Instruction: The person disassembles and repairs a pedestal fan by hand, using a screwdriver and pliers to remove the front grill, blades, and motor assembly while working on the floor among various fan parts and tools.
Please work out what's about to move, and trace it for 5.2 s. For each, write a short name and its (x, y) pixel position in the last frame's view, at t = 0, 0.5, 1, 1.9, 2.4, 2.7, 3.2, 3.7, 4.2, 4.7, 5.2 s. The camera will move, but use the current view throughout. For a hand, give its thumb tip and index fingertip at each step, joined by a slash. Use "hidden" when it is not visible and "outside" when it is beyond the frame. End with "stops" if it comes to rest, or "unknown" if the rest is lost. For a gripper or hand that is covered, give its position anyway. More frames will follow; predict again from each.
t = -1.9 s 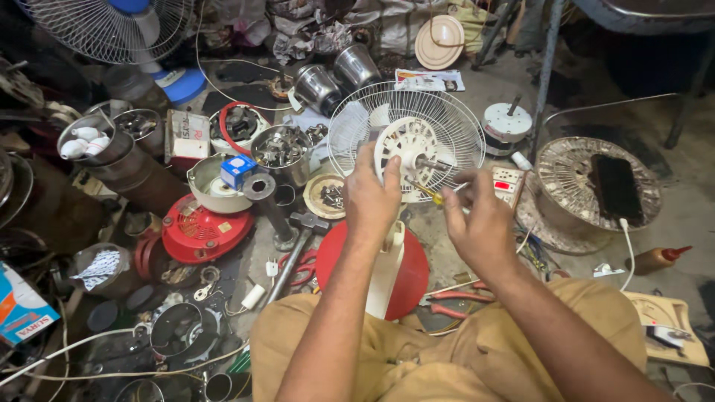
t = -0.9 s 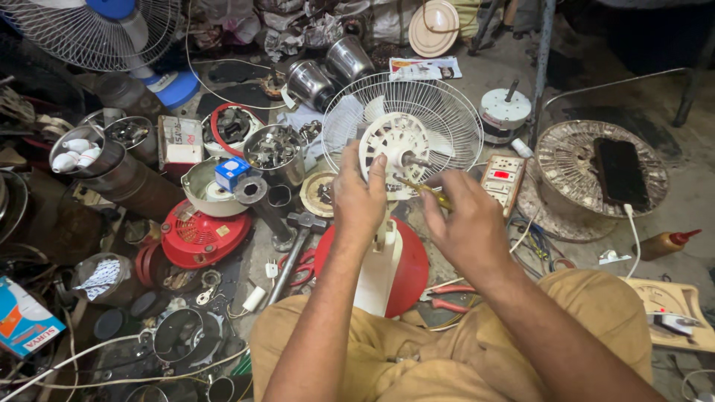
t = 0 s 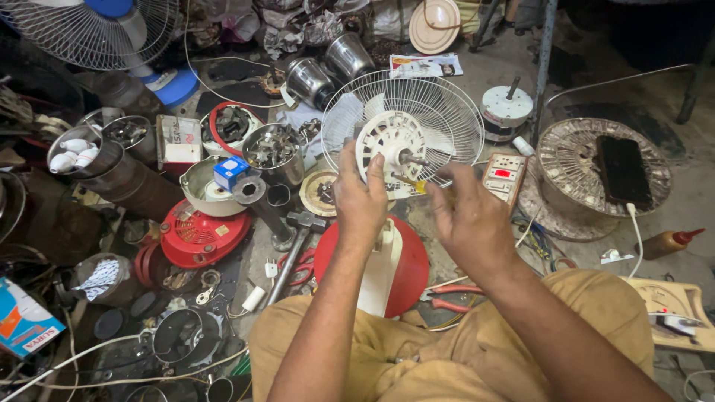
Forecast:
yellow-handled screwdriver: (425, 188) (424, 189) (427, 189) (425, 193) (430, 190) (426, 192) (425, 194) (492, 199) (434, 223) (436, 218) (442, 225)
left hand: (377, 157)/(358, 139) (378, 158)/(361, 140) (377, 160)/(363, 142) (376, 162)/(363, 144) (376, 163)/(362, 146) (375, 164)/(363, 146) (377, 164)/(363, 146) (377, 168)/(363, 147) (368, 171)/(366, 153) (368, 176)/(364, 156) (356, 169)/(363, 155)
right hand: (426, 192)/(441, 172) (427, 196)/(432, 179) (426, 196)/(434, 180) (427, 200)/(432, 182) (427, 199)/(436, 183) (426, 201)/(434, 182) (426, 203)/(434, 182) (486, 180)/(494, 156) (427, 176)/(420, 171) (426, 172)/(422, 167) (422, 173)/(421, 172)

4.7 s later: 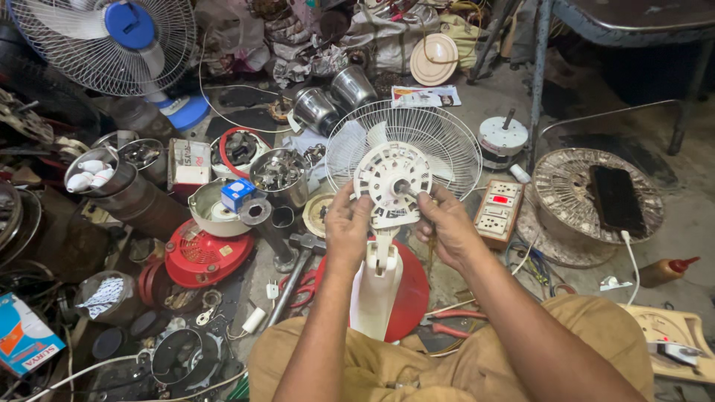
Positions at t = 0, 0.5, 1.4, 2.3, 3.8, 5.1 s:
yellow-handled screwdriver: (432, 240) (438, 247) (459, 248) hidden hidden hidden
round white plastic motor cover: (393, 182) (388, 183) (401, 182) (459, 229) (447, 243) (442, 256)
fan body with motor and red base: (380, 257) (380, 257) (378, 261) (388, 245) (341, 241) (343, 241)
left hand: (367, 198)/(363, 180) (355, 192)/(362, 179) (336, 190)/(360, 183) (356, 186)/(376, 186) (287, 176)/(303, 191) (294, 182)/(314, 186)
right hand: (422, 196)/(418, 191) (418, 196)/(417, 196) (441, 192)/(434, 186) (470, 248)/(473, 236) (432, 314)/(429, 293) (461, 255)/(472, 251)

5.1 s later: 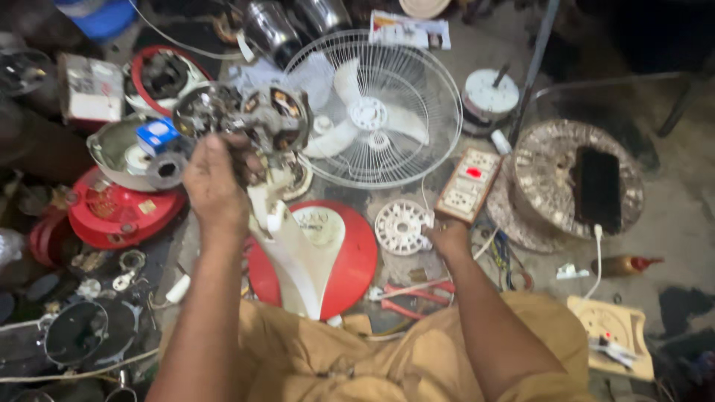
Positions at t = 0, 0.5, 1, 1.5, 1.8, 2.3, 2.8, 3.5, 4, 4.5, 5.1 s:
round white plastic motor cover: (403, 227) (423, 133) (418, 110) stops
fan body with motor and red base: (277, 218) (273, 211) (279, 216) (278, 230) (293, 231) (323, 239) (336, 231) (339, 240) (323, 258) (320, 247) (326, 233)
red-handled pliers: (408, 299) (408, 299) (408, 299) (408, 299) (408, 299) (389, 307) (417, 302) (419, 290) (432, 294) (482, 192) (427, 194)
white cable with plug: (383, 339) (383, 339) (383, 339) (383, 339) (383, 339) (383, 339) (383, 339) (410, 327) (419, 328) (429, 329) (416, 327)
left hand: (213, 138)/(243, 144) (224, 136)/(253, 144) (240, 141)/(260, 146) (257, 150)/(267, 154) (262, 151)/(267, 149) (325, 184)/(302, 111) (340, 186)/(325, 144) (341, 204)/(332, 149) (333, 214)/(360, 139) (362, 186)/(352, 126) (377, 208)/(366, 113)
right hand: (424, 227)/(437, 222) (446, 197)/(444, 197) (379, 205)/(380, 187) (285, 144)/(286, 129) (359, 163)/(364, 164) (388, 310)/(403, 295) (403, 311)/(402, 299) (441, 296)/(429, 285) (455, 297)/(455, 287) (457, 212)/(458, 202) (409, 234)/(418, 215)

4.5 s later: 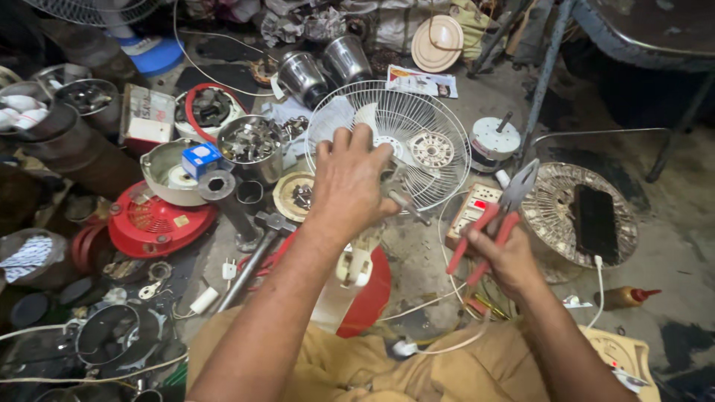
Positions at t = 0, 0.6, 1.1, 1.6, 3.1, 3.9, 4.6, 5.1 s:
fan body with motor and red base: (353, 262) (364, 248) (367, 245) (363, 246) (375, 263) stops
red-handled pliers: (498, 218) (452, 226) (436, 230) (467, 223) (427, 252) (440, 253) (441, 213) (439, 209)
left hand: (392, 210)/(387, 158) (408, 228)/(401, 147) (409, 211)/(402, 148) (411, 209)/(398, 146) (407, 198)/(380, 149) (408, 199)/(380, 146) (404, 206)/(383, 147) (405, 199)/(381, 146)
right hand: (471, 238)/(471, 230) (430, 256)/(438, 239) (419, 258)/(425, 237) (438, 247)/(444, 231) (411, 252)/(426, 247) (419, 261)/(419, 263) (429, 240)/(415, 228) (416, 222)/(415, 210)

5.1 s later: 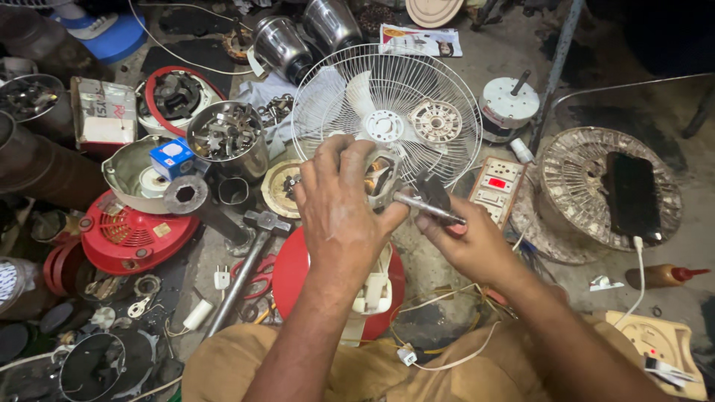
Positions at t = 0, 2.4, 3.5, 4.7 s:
fan body with motor and red base: (372, 281) hidden (364, 253) (353, 245)
red-handled pliers: (445, 210) hidden (442, 302) (442, 302)
left hand: (404, 203)/(370, 144) outside (389, 252)/(359, 226) (374, 253)/(350, 210)

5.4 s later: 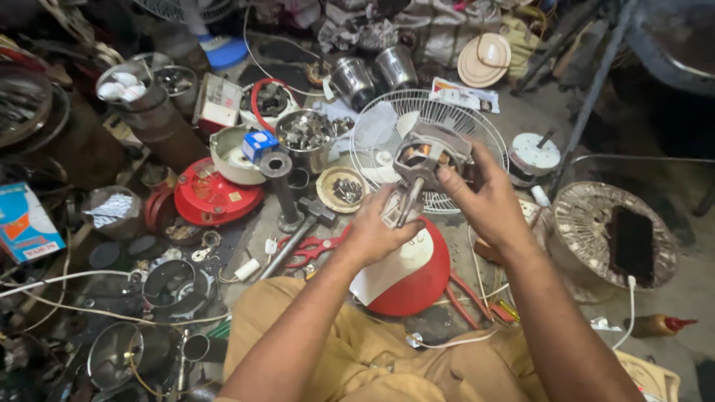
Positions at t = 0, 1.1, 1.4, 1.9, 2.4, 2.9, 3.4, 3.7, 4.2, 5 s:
fan body with motor and red base: (400, 214) (403, 217) (405, 222) (406, 220) (407, 218) (400, 216) (397, 224) (397, 224) (388, 232) (382, 214)
left hand: (422, 226)/(396, 184) (413, 229)/(408, 196) (419, 230)/(411, 198) (421, 225)/(400, 179) (418, 222)/(398, 178) (422, 227)/(375, 175) (412, 181)/(424, 178) (387, 212)/(388, 199) (361, 175)/(374, 175) (434, 153)/(404, 149)
right hand: (442, 173)/(454, 137) (427, 166)/(463, 129) (436, 179)/(408, 134) (426, 168)/(430, 134) (460, 148)/(455, 131) (418, 169)/(420, 120) (410, 157)/(415, 128) (416, 147)/(424, 124) (433, 154)/(422, 142) (381, 227)/(419, 205)

